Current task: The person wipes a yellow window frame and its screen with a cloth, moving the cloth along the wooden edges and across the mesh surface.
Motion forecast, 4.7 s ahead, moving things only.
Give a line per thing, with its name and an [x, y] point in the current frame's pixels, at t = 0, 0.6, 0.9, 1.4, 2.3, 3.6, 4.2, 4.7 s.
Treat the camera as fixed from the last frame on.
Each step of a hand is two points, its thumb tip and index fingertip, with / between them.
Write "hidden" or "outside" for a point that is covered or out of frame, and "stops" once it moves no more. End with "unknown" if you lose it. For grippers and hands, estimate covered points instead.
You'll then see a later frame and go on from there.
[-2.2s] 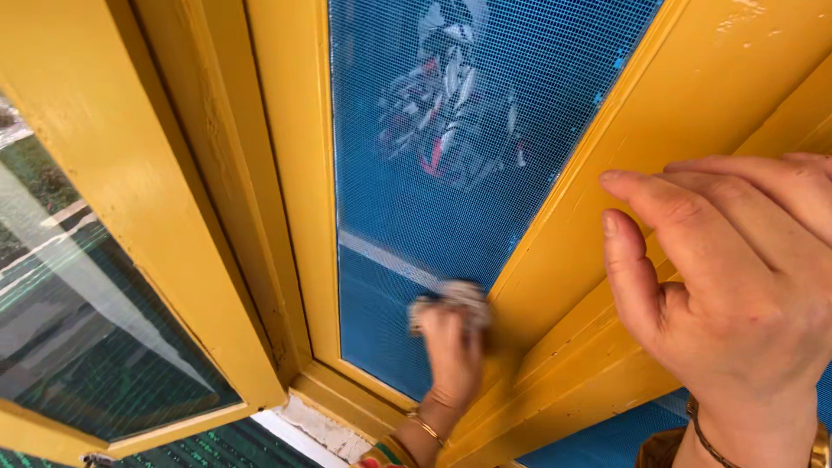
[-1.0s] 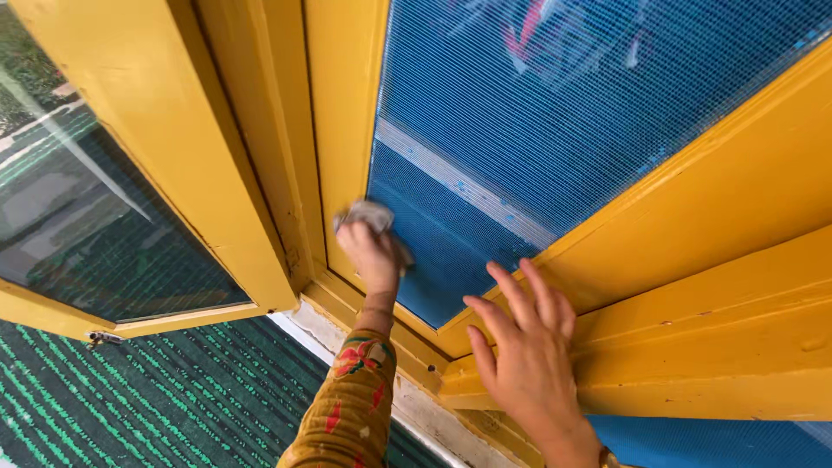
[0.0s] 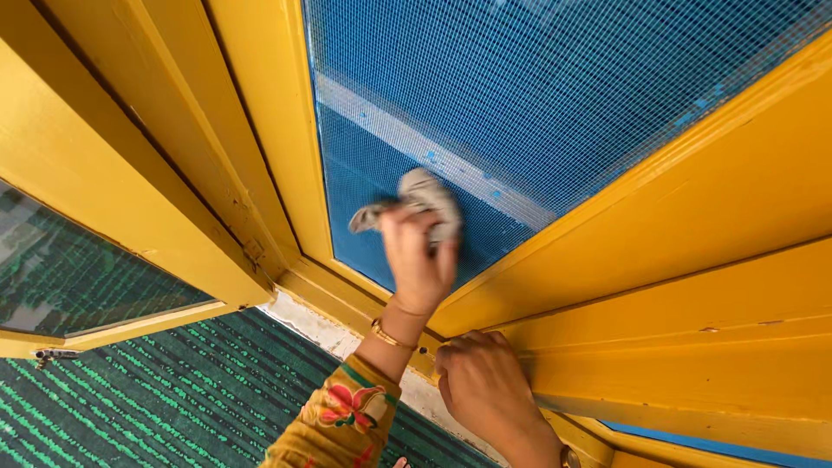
crumpled beige cloth: [419, 205] [475, 252] [413, 310] [399, 263] [434, 338] [361, 283] [402, 302] [491, 289]
left hand: [441, 237]/[428, 223] [487, 286]/[481, 271] [436, 323]/[431, 310] [394, 263]/[385, 247] [425, 324]/[420, 320] [367, 280]/[347, 271] [423, 301]/[389, 290] [469, 252]/[490, 237]
right hand: [444, 374]/[448, 373] [471, 349]/[477, 346] [454, 359]/[456, 359] [448, 359]/[449, 358] [436, 364]/[436, 359] [420, 374]/[422, 373] [428, 377]/[430, 373] [481, 368]/[556, 317]

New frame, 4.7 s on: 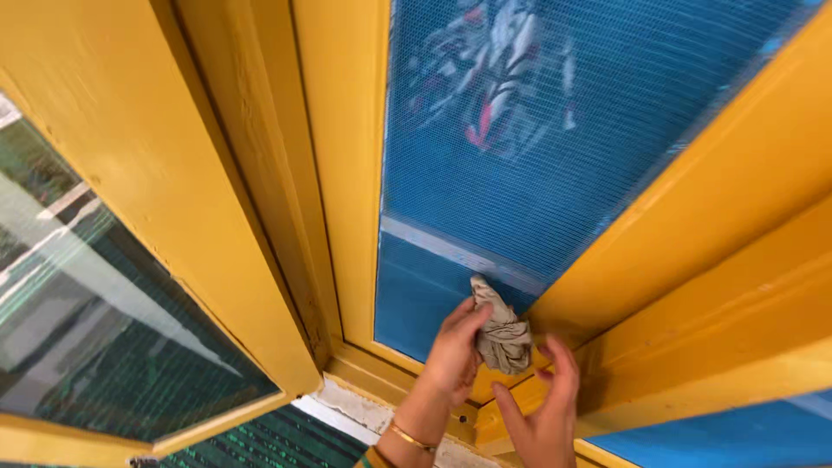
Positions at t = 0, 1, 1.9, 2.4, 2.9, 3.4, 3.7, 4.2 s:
crumpled beige cloth: [502, 331] [415, 351] [455, 436] [469, 403] hidden [182, 30] outside hidden
left hand: [485, 309]/[496, 297] [378, 328]/[374, 302] [426, 396]/[446, 380] [401, 340]/[383, 291] [332, 167]/[270, 43] [291, 227]/[239, 133] [281, 254]/[230, 156] [279, 282]/[248, 190]
right hand: [503, 386]/[545, 345] [463, 398]/[468, 368] [495, 402]/[468, 374] [520, 381]/[484, 347] unknown

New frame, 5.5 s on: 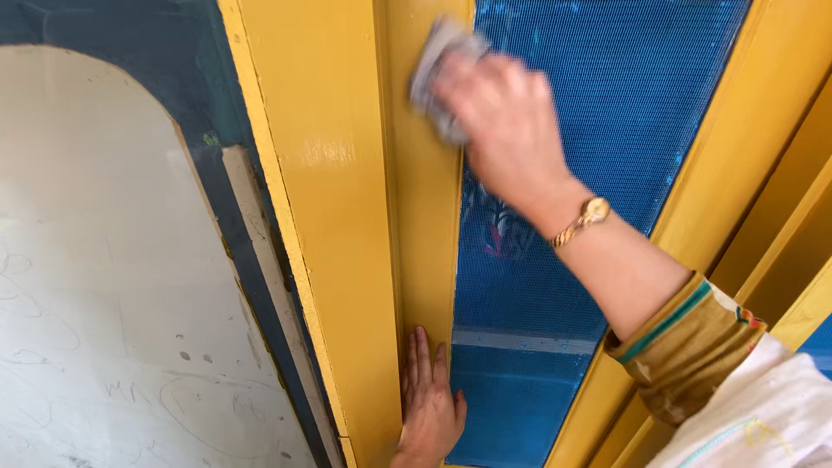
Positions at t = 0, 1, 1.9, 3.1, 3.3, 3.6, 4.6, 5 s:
crumpled beige cloth: [443, 75] [447, 175] outside outside outside outside outside outside
left hand: [456, 394]/[436, 344] [457, 391]/[439, 342] [469, 219]/[439, 173] [464, 181]/[421, 124] [463, 186]/[426, 129] [458, 185]/[417, 129] [457, 200]/[421, 147] [453, 201]/[416, 154]
right hand: [474, 135]/[442, 108] [478, 204]/[453, 184] outside outside outside outside outside outside

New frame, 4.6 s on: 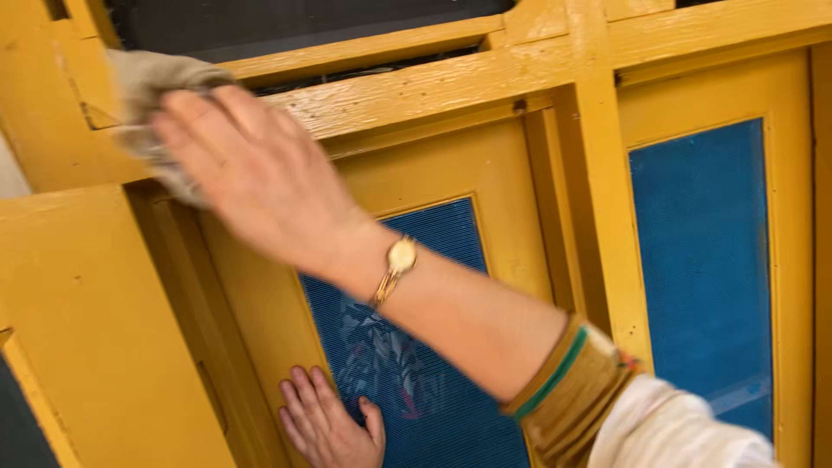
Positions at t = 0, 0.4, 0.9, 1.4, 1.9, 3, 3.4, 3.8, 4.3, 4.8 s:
crumpled beige cloth: [162, 110] [515, 49] [418, 221] [435, 151] [472, 148] [415, 259] [384, 367] [379, 415] [374, 467] hidden
left hand: [356, 394]/[309, 365] [352, 397]/[306, 371] [354, 402]/[310, 377] [356, 409]/[315, 383] [356, 415]/[316, 389] [369, 467]/[335, 425] outside/[345, 435] outside/[345, 457] outside outside
right hand: [220, 164]/[174, 113] [532, 98]/[529, 37] [431, 242]/[418, 216] [463, 172]/[454, 149] [492, 162]/[502, 151] [466, 285]/[442, 271] [407, 389]/[380, 364] unknown

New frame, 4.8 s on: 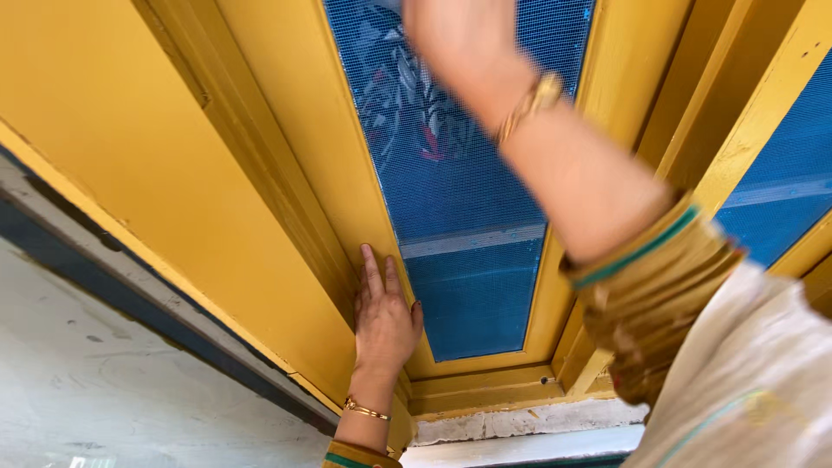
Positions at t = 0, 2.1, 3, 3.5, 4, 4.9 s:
crumpled beige cloth: hidden outside [537, 253] [467, 210] [447, 301] [402, 100]
left hand: [417, 302]/[384, 256] [420, 205]/[391, 169] [418, 205]/[392, 167] [418, 208]/[393, 170] [434, 215]/[403, 172] [446, 247]/[407, 196]
right hand: [429, 23]/outside [522, 37]/outside [529, 268]/[533, 261] [478, 249]/[475, 232] [452, 322]/[443, 309] [440, 136]/[429, 108]

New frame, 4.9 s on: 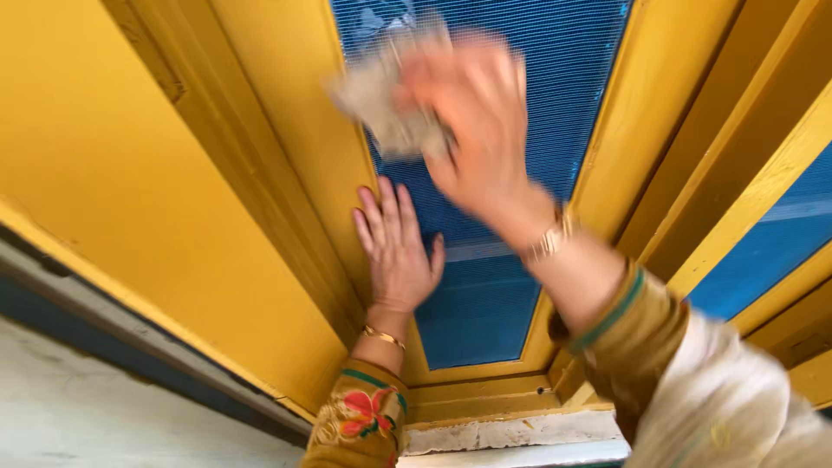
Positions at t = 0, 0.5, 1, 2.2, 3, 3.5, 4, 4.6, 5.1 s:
crumpled beige cloth: [390, 94] [322, 232] outside [190, 234] [11, 62] [124, 149] [126, 175] [261, 265] [179, 145]
left hand: [437, 235]/[398, 186] [402, 358]/[398, 321] [242, 293]/[158, 247] [259, 316]/[202, 280] [248, 315]/[205, 271] [249, 316]/[207, 271] [252, 323]/[197, 284] [271, 333]/[176, 304] [278, 323]/[236, 285]
right hand: [427, 128]/[416, 101] [347, 256]/[321, 235] [78, 22]/outside [240, 261]/[171, 203] [44, 87]/outside [183, 166]/[78, 116] [175, 204]/[114, 157] [290, 295]/[256, 252] [224, 180]/[184, 136]

